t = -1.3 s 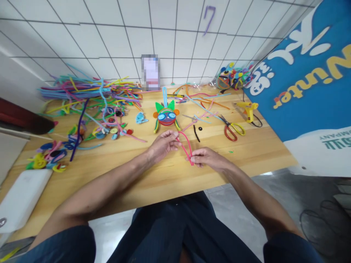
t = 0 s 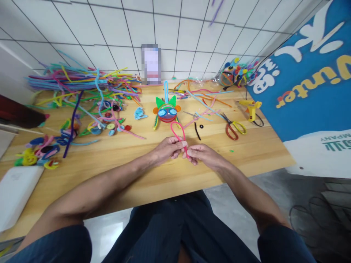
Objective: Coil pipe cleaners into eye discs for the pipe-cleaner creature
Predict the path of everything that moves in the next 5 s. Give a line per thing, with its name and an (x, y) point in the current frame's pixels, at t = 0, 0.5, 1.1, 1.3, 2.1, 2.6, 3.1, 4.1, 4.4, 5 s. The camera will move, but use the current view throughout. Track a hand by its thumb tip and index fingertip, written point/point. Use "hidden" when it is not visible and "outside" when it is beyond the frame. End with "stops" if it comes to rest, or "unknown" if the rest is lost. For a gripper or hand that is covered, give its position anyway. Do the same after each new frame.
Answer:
pink-red pipe cleaner: (181, 139) (179, 136) (177, 135) (176, 134) (176, 132) (176, 132) (176, 134) (179, 141) (177, 146) (177, 144)
left hand: (190, 143)/(185, 147) (188, 142)/(184, 144) (187, 140)/(182, 143) (187, 138)/(181, 141) (186, 136)/(180, 139) (185, 138)/(180, 140) (184, 135)/(178, 139) (181, 131)/(183, 132) (179, 127)/(181, 127) (177, 122)/(180, 127)
right hand: (186, 151)/(184, 158) (189, 148)/(189, 156) (186, 151)/(190, 155) (186, 150)/(190, 154) (187, 151)/(187, 152) (188, 151)/(187, 153) (188, 152)/(191, 157) (182, 159)/(184, 166) (181, 165)/(183, 173) (180, 164)/(181, 173)

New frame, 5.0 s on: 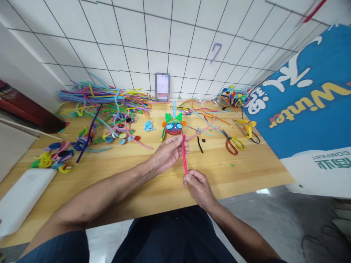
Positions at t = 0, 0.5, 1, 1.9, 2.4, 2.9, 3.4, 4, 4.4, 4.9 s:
pink-red pipe cleaner: (184, 154) (185, 152) (184, 152) (180, 150) (186, 143) (187, 144) (190, 150) (192, 152) (189, 148) (183, 155)
red and yellow handled scissors: (231, 142) (231, 142) (231, 140) (217, 152) (202, 164) (201, 165) (201, 162) (201, 163) (237, 150) (237, 147)
left hand: (185, 135)/(188, 139) (189, 142)/(191, 141) (191, 147)/(190, 151) (186, 146)/(182, 146) (187, 146)/(187, 149) (187, 147)/(186, 155) (190, 153)/(190, 161) (191, 155)/(193, 158) (190, 152)/(188, 158) (189, 148)/(188, 151)
right hand: (186, 174)/(186, 183) (185, 172)/(184, 180) (233, 145)/(234, 142) unknown

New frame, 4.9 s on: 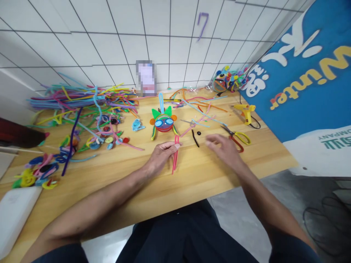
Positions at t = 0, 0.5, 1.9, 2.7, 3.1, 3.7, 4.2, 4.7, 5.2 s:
pink-red pipe cleaner: (175, 153) (179, 155) (179, 147) (174, 139) (176, 141) (184, 144) (183, 145) (181, 151) (180, 150)
short pink-red pipe cleaner piece: hidden (203, 149) (214, 136) stops
left hand: (181, 146)/(181, 148) (181, 146)/(177, 147) (179, 150)/(177, 152) (173, 139)/(172, 142) (175, 143)/(173, 146) (169, 133)/(169, 139) (169, 135)/(168, 138) (171, 138)/(168, 139) (170, 133)/(166, 139)
right hand: (208, 142)/(207, 139) (202, 146)/(202, 148) (181, 143)/(181, 147) (176, 137)/(177, 140) (180, 140)/(181, 143) (174, 135)/(176, 139) (172, 136)/(174, 139) (173, 142)/(176, 144) (171, 138)/(174, 142)

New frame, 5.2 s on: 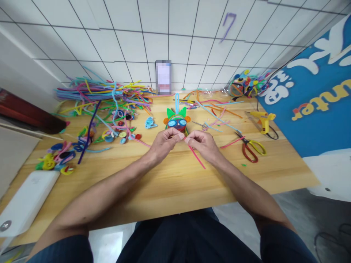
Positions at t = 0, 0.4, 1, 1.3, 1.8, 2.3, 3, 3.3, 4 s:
pink-red pipe cleaner: (194, 153) (193, 153) (191, 157) (193, 159) (194, 157) (179, 154) (196, 157) (183, 155) (183, 155)
right hand: (185, 140)/(188, 144) (187, 141)/(190, 145) (184, 143)/(188, 147) (185, 144)/(189, 148) (186, 144)/(188, 147) (181, 146)/(185, 150) (188, 143)/(190, 148) (182, 144)/(185, 148) (182, 143)/(186, 147)

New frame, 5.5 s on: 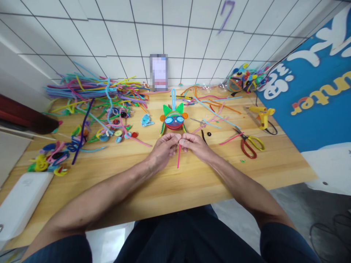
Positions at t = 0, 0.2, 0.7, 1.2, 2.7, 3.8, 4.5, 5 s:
pink-red pipe cleaner: (179, 152) (186, 149) (178, 151) (190, 151) (190, 151) (176, 148) (182, 146) (186, 143)

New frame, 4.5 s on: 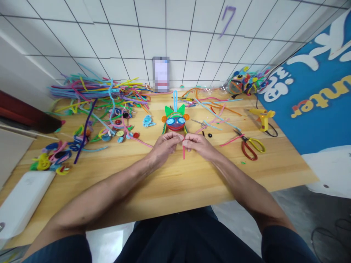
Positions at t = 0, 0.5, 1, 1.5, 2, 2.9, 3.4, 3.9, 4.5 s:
pink-red pipe cleaner: (184, 147) (187, 143) (181, 147) (186, 145) (183, 144) (186, 140) (183, 141) stops

